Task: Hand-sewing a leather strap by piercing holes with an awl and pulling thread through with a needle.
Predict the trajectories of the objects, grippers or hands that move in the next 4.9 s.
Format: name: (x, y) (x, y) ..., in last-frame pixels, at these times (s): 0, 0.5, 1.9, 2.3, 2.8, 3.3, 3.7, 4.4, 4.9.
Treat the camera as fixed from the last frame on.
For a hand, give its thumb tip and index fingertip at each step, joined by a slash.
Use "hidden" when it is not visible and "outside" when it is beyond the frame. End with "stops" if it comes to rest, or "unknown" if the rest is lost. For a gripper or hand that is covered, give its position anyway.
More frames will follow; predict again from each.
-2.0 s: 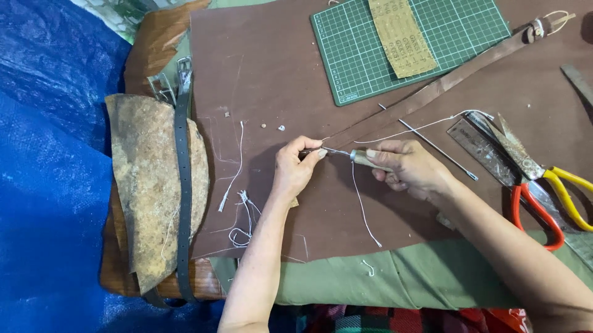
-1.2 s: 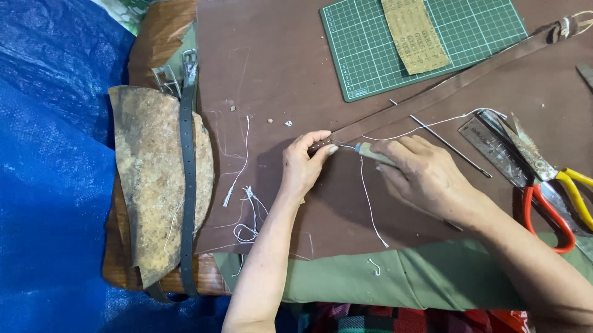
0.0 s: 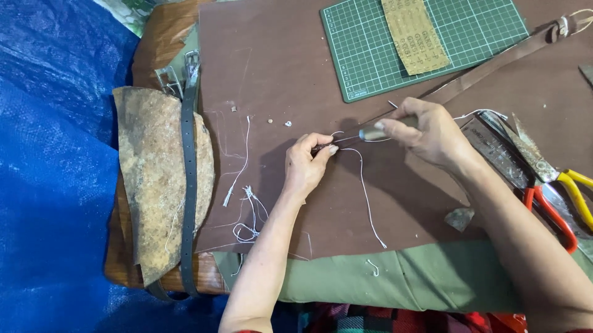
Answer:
wooden-handled awl: (372, 133) (368, 126) (370, 126) (362, 120) (353, 125) (353, 128) (356, 152) (352, 159) (352, 161)
long brown leather strap: (447, 92) (446, 84) (442, 88) (445, 85) (440, 94) (436, 94) (428, 80) (423, 80) (423, 83)
left hand: (332, 151)/(332, 141) (330, 144)/(328, 136) (332, 146)/(333, 139) (331, 146)/(329, 136) (328, 149)/(330, 140) (324, 147)/(324, 138) (326, 139)/(320, 125) (323, 140)/(320, 132) (325, 143)/(324, 134)
right hand: (377, 126)/(382, 126) (378, 122)/(385, 114) (386, 124)/(387, 117) (391, 120)/(380, 96) (359, 116)/(365, 103) (366, 120)/(370, 115) (357, 153)/(353, 151) (356, 167)/(349, 148) (355, 170)/(353, 150)

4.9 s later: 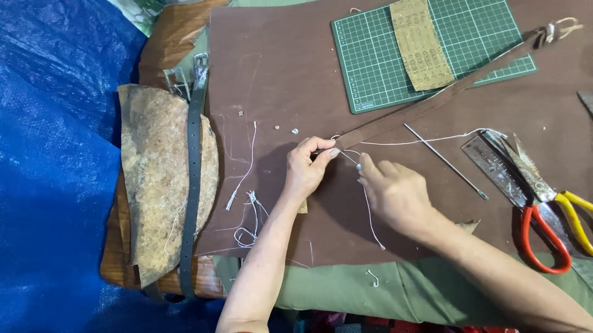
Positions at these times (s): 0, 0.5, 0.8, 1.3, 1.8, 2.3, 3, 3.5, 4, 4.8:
long brown leather strap: (437, 97) (441, 96) (439, 95) (440, 101) (429, 88) (423, 76) (420, 87) (419, 90) stops
white sewing thread: (417, 142) (417, 142) (417, 142) (417, 142) (417, 142) (402, 141) (397, 142) (395, 141) (385, 157) (387, 158)
left hand: (335, 151)/(334, 142) (334, 150)/(335, 142) (333, 150)/(333, 142) (338, 153)/(338, 145) (330, 144)/(323, 134) (300, 141)/(314, 126) (320, 146)/(321, 129) (316, 140)/(321, 137) (313, 143)/(328, 140) (312, 141)/(317, 139)
right hand: (364, 180)/(363, 160) (366, 174)/(362, 159) (363, 172)/(358, 164) (362, 186)/(362, 163) (357, 173)/(353, 169) (354, 181)/(352, 161) (359, 188)/(354, 164) stops

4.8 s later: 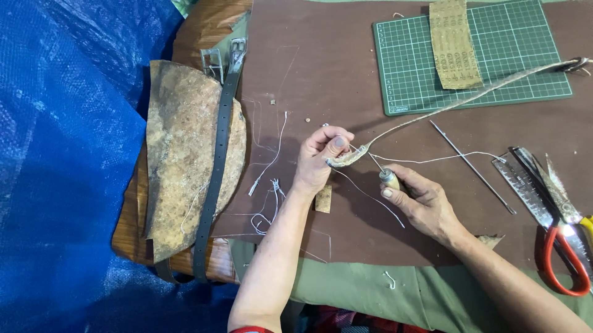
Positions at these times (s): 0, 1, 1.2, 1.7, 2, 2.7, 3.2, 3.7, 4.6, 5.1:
white sewing thread: (422, 162) (419, 161) (420, 162) (420, 162) (419, 163) (406, 156) (401, 158) (399, 159) (405, 161) (406, 158)
left hand: (344, 138)/(349, 137) (345, 135)/(350, 127) (345, 138)/(354, 134) (354, 148)/(363, 138) (357, 149)/(367, 147) (347, 137)/(350, 138) (343, 131)/(347, 134) (341, 143)/(343, 146) (360, 151)/(356, 141) (361, 150)/(357, 140)
right hand: (385, 193)/(382, 169) (384, 194)/(381, 169) (383, 194)/(381, 169) (382, 194)/(381, 168) (382, 195)/(380, 171) (380, 197)/(379, 175) (379, 198)/(380, 175) (380, 198)/(381, 174) (397, 183)/(383, 171) (392, 187)/(386, 171)

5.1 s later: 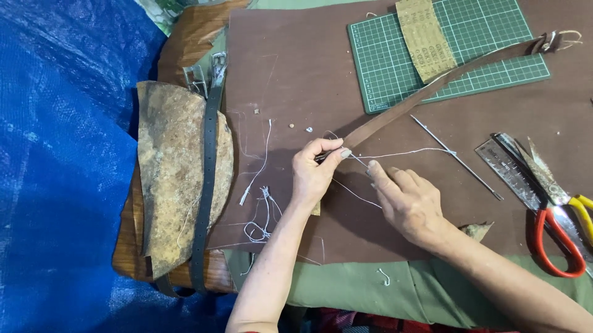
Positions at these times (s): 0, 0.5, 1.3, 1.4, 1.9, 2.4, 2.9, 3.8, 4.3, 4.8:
long brown leather strap: (432, 88) (430, 87) (421, 84) (423, 87) (436, 95) (446, 100) (448, 104) (443, 98) (448, 98) (461, 99)
left hand: (346, 151)/(341, 142) (346, 153)/(340, 144) (345, 151)/(337, 139) (347, 152)/(341, 139) (346, 154)/(343, 141) (349, 158)/(346, 143) (348, 159)/(348, 146) (349, 158)/(349, 145) (352, 159)/(353, 146) (322, 148)/(341, 128)
right hand: (379, 185)/(371, 170) (373, 187)/(370, 167) (384, 173)/(370, 164) (383, 176)/(367, 168) (375, 181)/(368, 179) (381, 186)/(376, 167) (374, 191)/(374, 173) stops

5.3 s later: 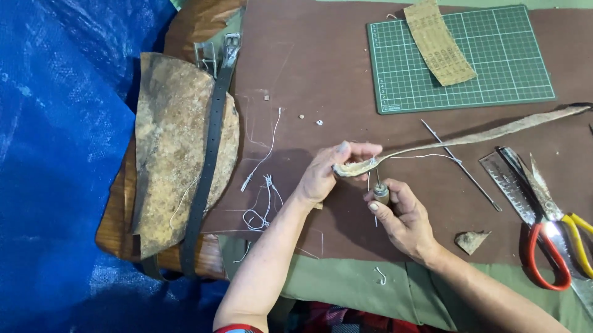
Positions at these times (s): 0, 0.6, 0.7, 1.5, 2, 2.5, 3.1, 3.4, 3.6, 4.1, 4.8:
long brown leather strap: (460, 141) (458, 142) (458, 144) (462, 140) (463, 138) (460, 141) (465, 139) (476, 132) (477, 133) (479, 135) (494, 137)
white sewing thread: (398, 157) (393, 159) (398, 159) (341, 148) (334, 145) (357, 157) (355, 158) (359, 158) (365, 165) (369, 162) (365, 168)
left hand: (349, 146)/(375, 148) (359, 149)/(379, 146) (360, 150)/(379, 154) (326, 129)/(328, 131) (312, 124)/(315, 129) (353, 157)/(355, 150) (347, 154)/(349, 153) (348, 150)/(349, 148) (357, 153)/(359, 154) (375, 149)/(376, 147) (354, 160)/(355, 158)

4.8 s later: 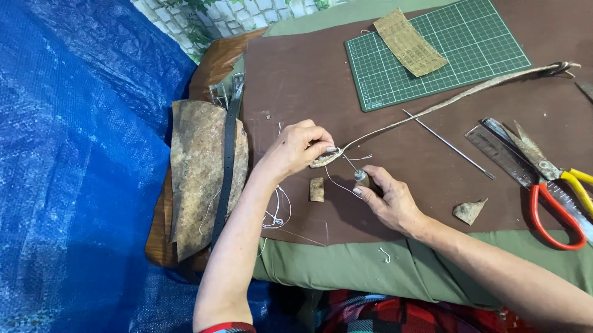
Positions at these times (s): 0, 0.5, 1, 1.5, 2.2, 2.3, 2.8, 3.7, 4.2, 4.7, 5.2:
wooden-handled awl: (361, 177) (360, 178) (358, 180) (366, 173) (374, 165) (372, 166) (369, 168) (370, 168) (370, 168) (379, 157) (382, 155)
long brown leather strap: (441, 105) (439, 104) (436, 102) (441, 105) (448, 107) (450, 110) (453, 114) (449, 104) (456, 136) (463, 91) (452, 84)
white sewing thread: (341, 153) (340, 158) (339, 156) (336, 158) (330, 159) (333, 165) (347, 178) (351, 184) (349, 182) (364, 142) (365, 140)
left hand: (330, 147)/(331, 145) (330, 156)/(331, 159) (340, 146)/(337, 146) (323, 155)/(325, 155) (298, 128)/(297, 143) (313, 128)/(315, 133) (306, 131)/(344, 134) (340, 137)/(337, 139) (341, 136)/(339, 137) (347, 124)/(356, 117) (349, 121)/(359, 115)
right hand: (356, 189)/(358, 171) (358, 191)/(360, 172) (354, 193)/(355, 173) (363, 184)/(365, 167) (368, 176)/(370, 159) (367, 177)/(369, 160) (366, 177)/(367, 163) (364, 185)/(371, 161) (367, 178)/(365, 171) (376, 157)/(373, 153) (379, 157)/(377, 155)

